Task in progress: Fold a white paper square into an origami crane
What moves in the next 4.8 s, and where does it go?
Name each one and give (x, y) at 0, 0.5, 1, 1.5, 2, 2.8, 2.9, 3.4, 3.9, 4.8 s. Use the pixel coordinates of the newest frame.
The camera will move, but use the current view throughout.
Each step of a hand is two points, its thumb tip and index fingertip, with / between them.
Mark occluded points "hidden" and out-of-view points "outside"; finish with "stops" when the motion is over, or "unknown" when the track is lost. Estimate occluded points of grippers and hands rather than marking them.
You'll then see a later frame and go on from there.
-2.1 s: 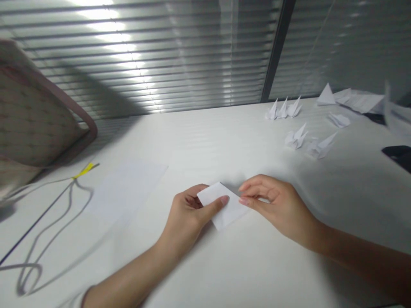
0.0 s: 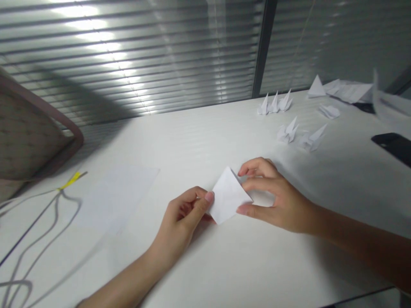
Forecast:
folded white origami paper: (229, 195) (225, 200) (228, 200) (229, 198) (233, 196) (227, 202) (228, 205) (229, 219) (228, 219) (230, 233)
left hand: (216, 196)/(214, 211) (216, 193)/(214, 194) (231, 217)/(220, 204) (230, 215)/(212, 211) (234, 224)/(222, 213) (220, 217)/(218, 209) (220, 220)/(220, 212) (222, 216)/(233, 214) (219, 211)/(228, 212) (227, 214)/(233, 218)
right hand: (239, 207)/(241, 202) (239, 210)/(245, 215) (235, 203)/(241, 209) (231, 209)/(231, 205) (229, 214)/(224, 204) (238, 205)/(232, 194) (238, 208)/(233, 203) (237, 214)/(233, 210) (238, 206)/(232, 200) (235, 207)/(233, 206)

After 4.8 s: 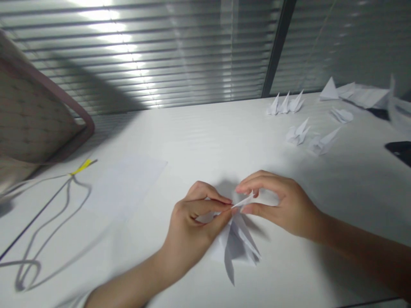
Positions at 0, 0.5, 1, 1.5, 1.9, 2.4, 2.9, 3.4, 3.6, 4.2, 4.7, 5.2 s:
folded white origami paper: (236, 228) (238, 232) (240, 219) (250, 221) (238, 202) (236, 196) (236, 196) (237, 201) (237, 200) (235, 195) (238, 197) (234, 207)
left hand: (233, 209)/(239, 214) (237, 211)/(241, 212) (231, 202)/(242, 202) (234, 216)/(243, 211) (222, 203)/(229, 191) (219, 204)/(223, 192) (220, 202)/(228, 196) (227, 205)/(232, 213) (229, 209)/(234, 218) (215, 202)/(222, 197) (216, 215)/(234, 206) (221, 230)/(234, 221)
right hand: (242, 203)/(240, 202) (238, 208)/(240, 214) (242, 198)/(246, 199) (241, 191)/(241, 185) (250, 203)/(247, 187) (249, 199)/(240, 192) (254, 200)/(246, 205) (249, 205)/(244, 208) (245, 212)/(242, 214) (254, 198)/(254, 202) (249, 201)/(243, 187) (252, 210)/(244, 209)

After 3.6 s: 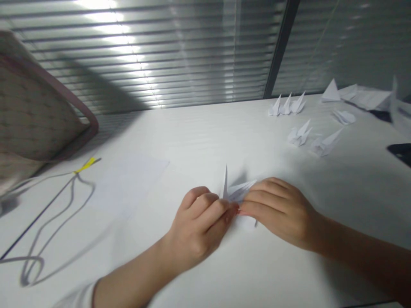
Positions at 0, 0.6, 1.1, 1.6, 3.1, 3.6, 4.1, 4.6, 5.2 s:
folded white origami paper: (239, 199) (237, 194) (240, 197) (236, 206) (233, 210) (231, 211) (231, 211) (239, 196) (249, 181)
left hand: (231, 208)/(235, 216) (217, 201)/(224, 196) (218, 214)/(236, 204) (223, 229)/(236, 221) (221, 243)/(240, 215) (215, 261)/(236, 217) (224, 226)/(234, 205) (236, 200)/(240, 199) (239, 193)/(246, 176)
right hand: (246, 211)/(244, 213) (256, 197)/(256, 201) (251, 200)/(245, 186) (253, 210)/(245, 208) (262, 202)/(250, 199) (256, 235)/(237, 207) (246, 213)/(236, 208) (248, 190)/(242, 177) (251, 189)/(254, 193)

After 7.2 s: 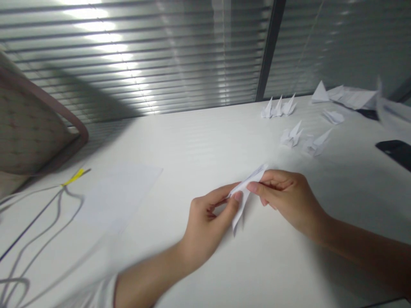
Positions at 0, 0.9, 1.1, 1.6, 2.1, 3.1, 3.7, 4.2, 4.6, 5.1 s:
folded white origami paper: (245, 193) (246, 214) (245, 214) (247, 219) (248, 220) (249, 219) (250, 218) (252, 219) (252, 225) (255, 215)
left hand: (241, 196)/(246, 180) (244, 197)/(246, 199) (243, 197)/(245, 200) (246, 201)/(246, 209) (247, 202)/(249, 208) (247, 203)/(249, 210) (248, 203)/(247, 210) (250, 206)/(247, 212) (250, 203)/(249, 218) (246, 204)/(252, 197)
right hand: (246, 186)/(255, 195) (250, 186)/(239, 184) (252, 185)/(240, 186) (253, 186)/(246, 189) (254, 183)/(249, 184) (253, 179)/(251, 188) (248, 183)/(252, 193) (247, 188)/(248, 194) (242, 194)/(246, 200) (248, 184)/(250, 189)

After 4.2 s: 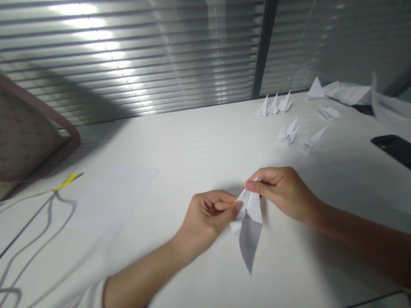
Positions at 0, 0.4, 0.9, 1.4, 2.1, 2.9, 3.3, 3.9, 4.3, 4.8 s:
folded white origami paper: (249, 220) (249, 226) (252, 215) (254, 203) (243, 190) (244, 192) (239, 197) (244, 202) (242, 198) (240, 198)
left hand: (246, 207)/(244, 212) (247, 203)/(246, 219) (243, 204)/(249, 197) (241, 219)/(247, 210) (236, 206)/(240, 203) (238, 201)/(234, 195) (240, 197)/(236, 206) (235, 212)/(242, 197) (248, 258)/(252, 205) (241, 266)/(253, 212)
right hand: (243, 188)/(245, 194) (239, 194)/(243, 201) (244, 184)/(246, 189) (243, 179)/(243, 182) (244, 207)/(246, 207) (244, 182)/(244, 164) (240, 184)/(246, 188) (244, 178)/(254, 194) (247, 197)/(227, 186) (244, 195)/(226, 179)

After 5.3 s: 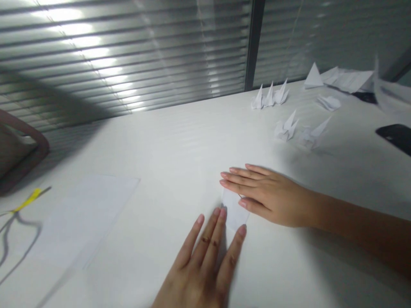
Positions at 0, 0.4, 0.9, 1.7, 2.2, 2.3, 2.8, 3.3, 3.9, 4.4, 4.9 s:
folded white origami paper: (234, 208) (232, 202) (233, 200) (236, 214) (236, 218) (237, 218) (236, 219) (233, 216) (236, 210) (226, 218) (237, 206)
left hand: (236, 288)/(248, 239) (243, 285)/(254, 233) (240, 282)/(246, 225) (218, 274)/(231, 227) (227, 275)/(235, 217) (226, 272)/(234, 216) (223, 263)/(240, 218) (218, 251)/(234, 219) (214, 245)/(233, 219) (217, 246)/(234, 229) (221, 247)/(236, 219)
right hand: (241, 205)/(219, 185) (241, 204)/(220, 181) (241, 203)/(226, 181) (262, 226)/(237, 222) (256, 232)/(228, 213) (258, 234)/(229, 212) (260, 243)/(228, 211) (245, 216)/(230, 193) (240, 206)/(229, 195) (244, 218)/(218, 210) (242, 201)/(235, 185)

